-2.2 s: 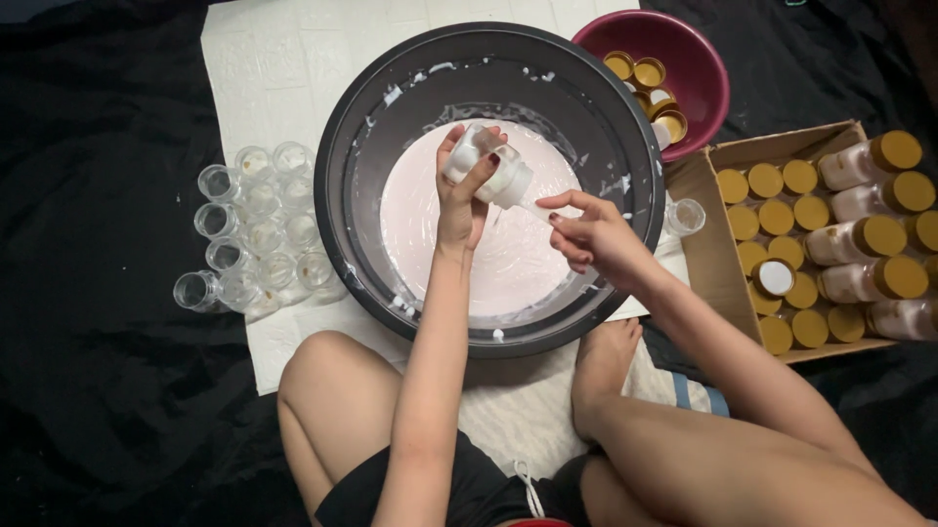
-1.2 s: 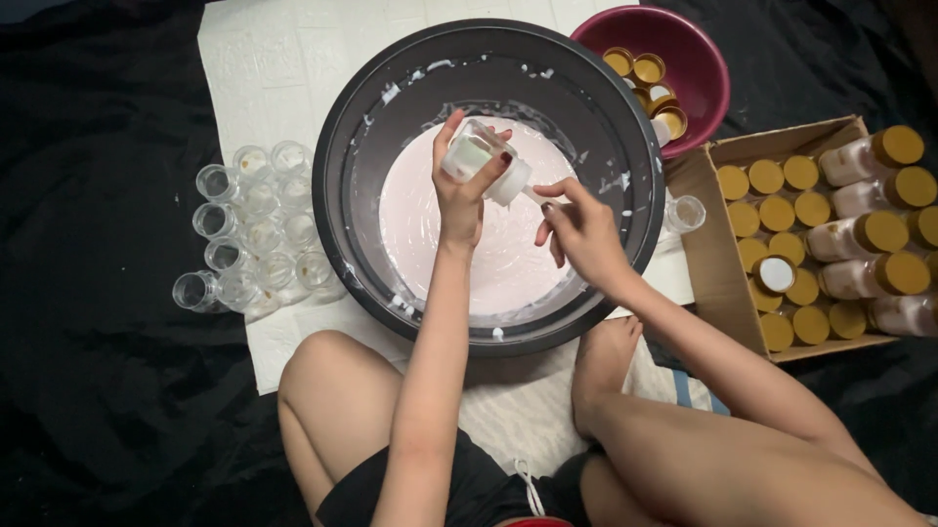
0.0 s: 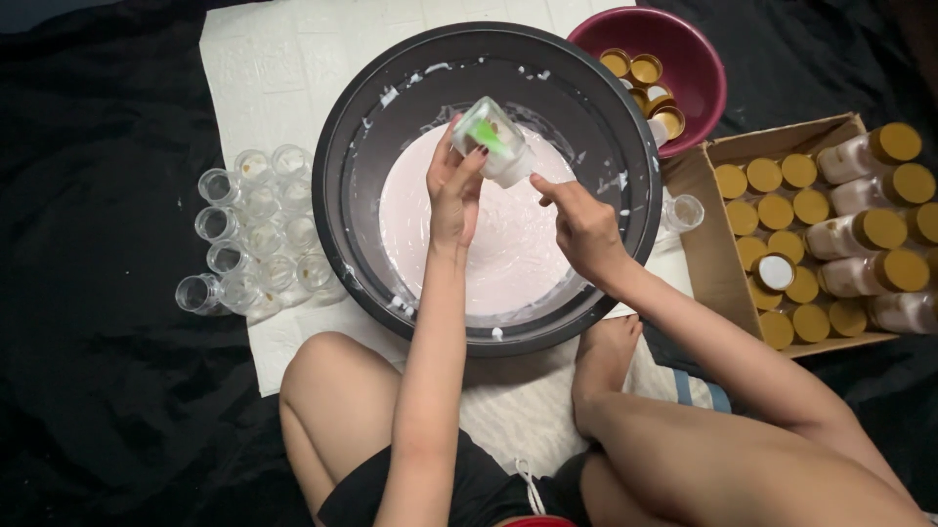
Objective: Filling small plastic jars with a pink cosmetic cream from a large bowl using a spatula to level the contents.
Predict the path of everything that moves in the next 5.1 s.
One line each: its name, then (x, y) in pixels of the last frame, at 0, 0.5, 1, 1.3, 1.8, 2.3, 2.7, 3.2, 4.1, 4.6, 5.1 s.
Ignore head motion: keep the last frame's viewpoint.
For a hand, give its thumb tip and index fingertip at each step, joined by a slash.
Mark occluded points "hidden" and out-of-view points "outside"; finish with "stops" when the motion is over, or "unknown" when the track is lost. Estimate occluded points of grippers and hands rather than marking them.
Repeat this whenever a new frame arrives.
clear plastic jar: (494, 142) (476, 164) (476, 154) (483, 152) (480, 167) (490, 158) (478, 169) (487, 154) (483, 166) (486, 153) (475, 166)
green spatula with clear handle: (528, 173) (522, 193) (520, 187) (529, 172) (523, 208) (531, 173) (524, 204) (536, 188) (522, 207) (527, 183) (520, 198)
left hand: (485, 152)/(461, 118) (477, 155)/(460, 123) (472, 148)/(452, 124) (474, 151)/(455, 120) (486, 157)/(460, 130) (482, 158)/(471, 138) (484, 154)/(467, 132) (485, 151)/(463, 122) (496, 160)/(471, 134) stops
right hand: (568, 201)/(530, 174) (547, 209)/(529, 193) (558, 217)/(535, 192) (574, 197)/(534, 174) (547, 217)/(529, 202) (579, 200)/(540, 175) (546, 216)/(531, 196) (563, 208)/(550, 183) (550, 217)/(536, 201) (572, 205)/(535, 184) (551, 217)/(526, 199)

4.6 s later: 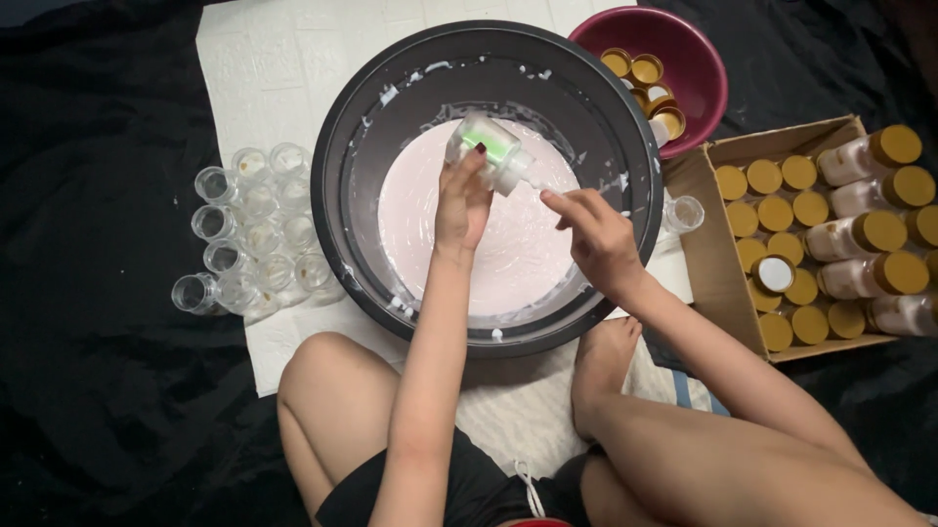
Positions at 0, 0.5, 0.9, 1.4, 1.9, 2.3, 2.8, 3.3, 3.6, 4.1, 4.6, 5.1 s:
clear plastic jar: (490, 152) (479, 165) (485, 163) (489, 146) (491, 156) (474, 158) (459, 156) (466, 162) (466, 161) (465, 155) (463, 157) (472, 160)
green spatula with clear handle: (531, 183) (524, 197) (522, 201) (531, 183) (535, 171) (529, 205) (561, 226) (526, 205) (536, 181) (559, 210) (568, 211) (531, 171)
left hand: (481, 151)/(471, 137) (477, 151)/(471, 132) (497, 151)/(468, 131) (477, 147)/(474, 130) (482, 155)/(482, 128) (471, 144)/(464, 125) (449, 136)/(448, 129) (452, 140)/(462, 139) (457, 136)/(460, 134) (457, 133)/(454, 128) (444, 134)/(454, 133) (454, 139)/(463, 135)
right hand: (576, 206)/(540, 184) (554, 217)/(530, 198) (568, 223)/(539, 204) (571, 208)/(534, 192) (567, 198)/(544, 173) (576, 218)/(556, 206) (608, 249)/(582, 244) (570, 224)/(537, 216) (580, 199)/(558, 182) (600, 221)/(585, 208) (621, 231)/(597, 229) (585, 191)/(557, 184)

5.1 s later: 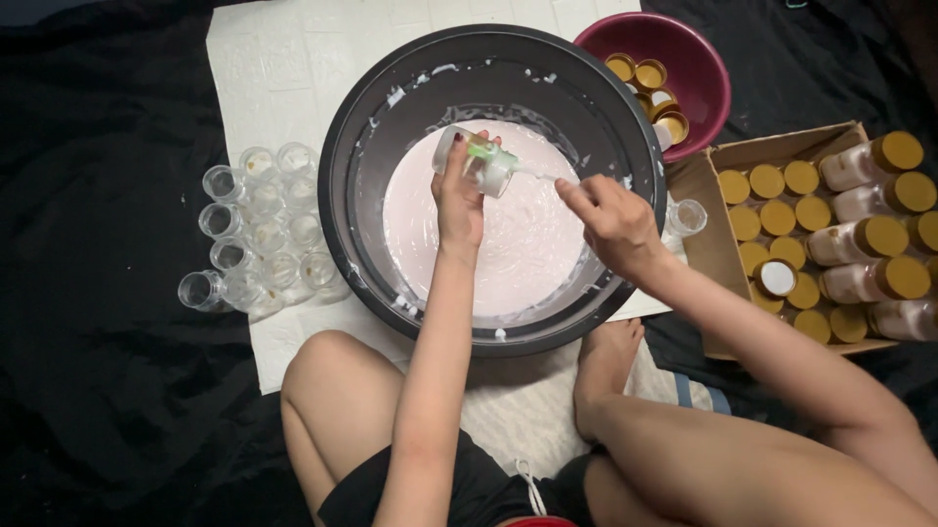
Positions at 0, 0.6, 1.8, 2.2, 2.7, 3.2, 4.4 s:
clear plastic jar: (475, 160) (470, 159) (490, 152) (501, 161) (506, 165) (512, 160) (526, 150)
green spatula with clear handle: (533, 171) (527, 209) (549, 187) (551, 200) (548, 205) (561, 186) (574, 187)
left hand: (457, 138)/(466, 135) (466, 138)/(466, 126) (483, 148)/(479, 135) (483, 152)/(482, 120) (499, 153)/(490, 120) (484, 145)/(499, 122) (499, 155)/(507, 134)
right hand: (588, 191)/(560, 184) (568, 231)/(549, 224) (585, 205)/(592, 217) (567, 221)/(572, 210) (579, 217)/(591, 229) (580, 209)/(579, 197) (599, 216)/(599, 201)

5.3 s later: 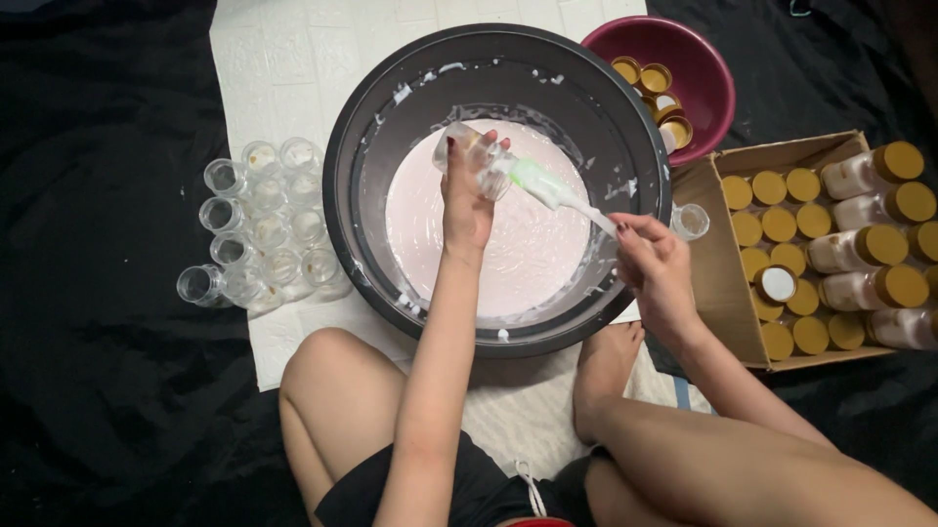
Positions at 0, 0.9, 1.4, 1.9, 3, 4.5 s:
green spatula with clear handle: (576, 205) (561, 211) (584, 205) (531, 187) (624, 164) (523, 208)
left hand: (447, 142)/(473, 133) (432, 139)/(467, 126) (430, 140)/(463, 130) (435, 136)/(471, 133) (417, 138)/(449, 118) (483, 146)/(482, 134)
right hand: (621, 229)/(611, 219) (596, 234)/(575, 225) (608, 224)/(594, 216) (558, 197)/(540, 196) (666, 212)/(656, 184) (553, 217)/(531, 209)

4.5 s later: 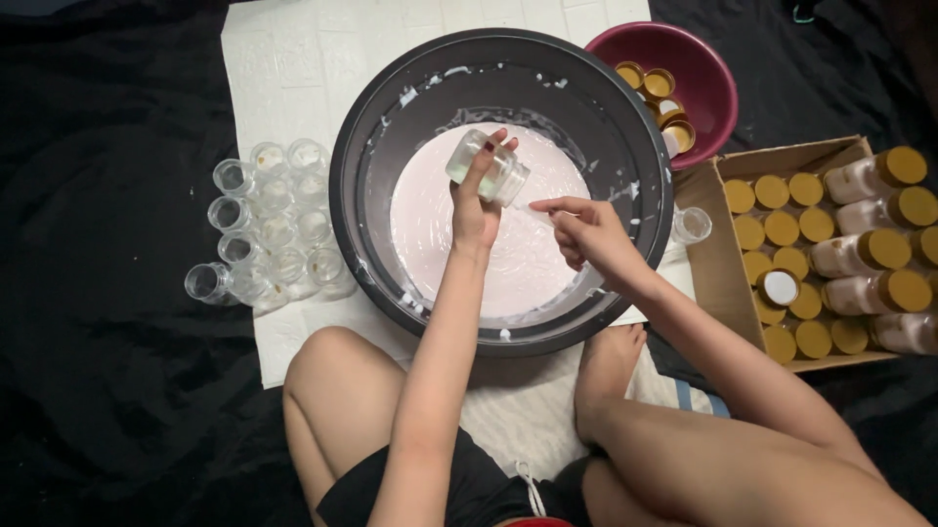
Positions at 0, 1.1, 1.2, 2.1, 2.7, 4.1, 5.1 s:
clear plastic jar: (488, 167) (495, 169) (499, 169) (503, 166) (511, 165) (512, 174) (510, 173)
green spatula with clear handle: (525, 209) (532, 207) (539, 200) (541, 206) (556, 187) (542, 218) (543, 212)
left hand: (485, 148)/(485, 136) (495, 160)/(497, 138) (499, 160)/(500, 139) (498, 158)/(501, 129) (493, 160)/(503, 121) (512, 168)/(510, 137) (512, 166)/(508, 139)
right hand: (554, 218)/(533, 210) (558, 215)/(546, 215) (568, 211)/(563, 212) (562, 211)/(558, 214) (570, 205)/(572, 194) (561, 228)/(553, 221) (562, 223)/(556, 213)

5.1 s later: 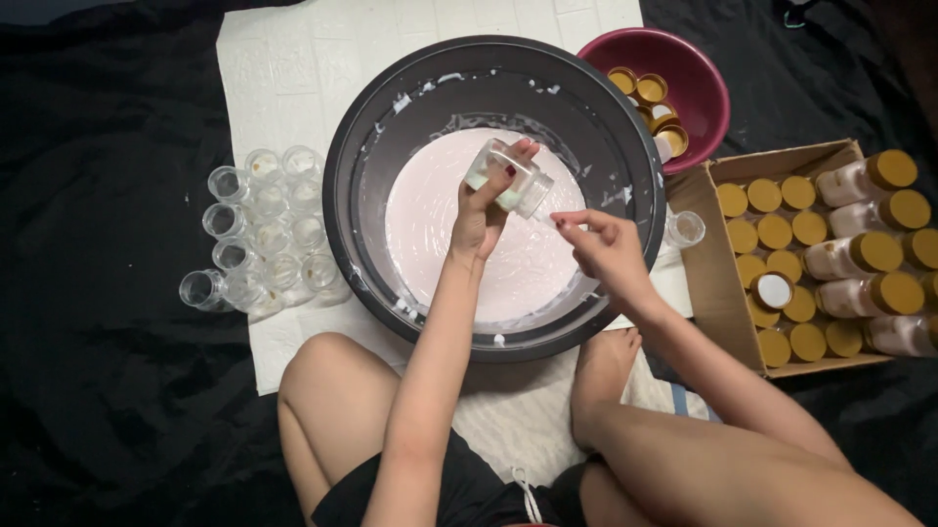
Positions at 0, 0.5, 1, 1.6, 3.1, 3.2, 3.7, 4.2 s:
clear plastic jar: (509, 179) (535, 157) (506, 177) (534, 151) (542, 167) (529, 164) (510, 174) (529, 169)
green spatula with clear handle: (541, 217) (579, 181) (535, 227) (574, 195) (578, 203) (566, 205) (554, 213) (566, 204)
left hand: (510, 172)/(506, 145) (518, 174)/(510, 143) (512, 167)/(513, 151) (533, 175)/(519, 147) (515, 166)/(521, 133) stops
right hand: (560, 228)/(554, 218) (609, 192)/(594, 181) (543, 239)/(540, 222) (596, 211)/(579, 198) (591, 220)/(589, 200) (580, 230)/(579, 214) (585, 226)/(572, 224) (582, 229)/(578, 212)

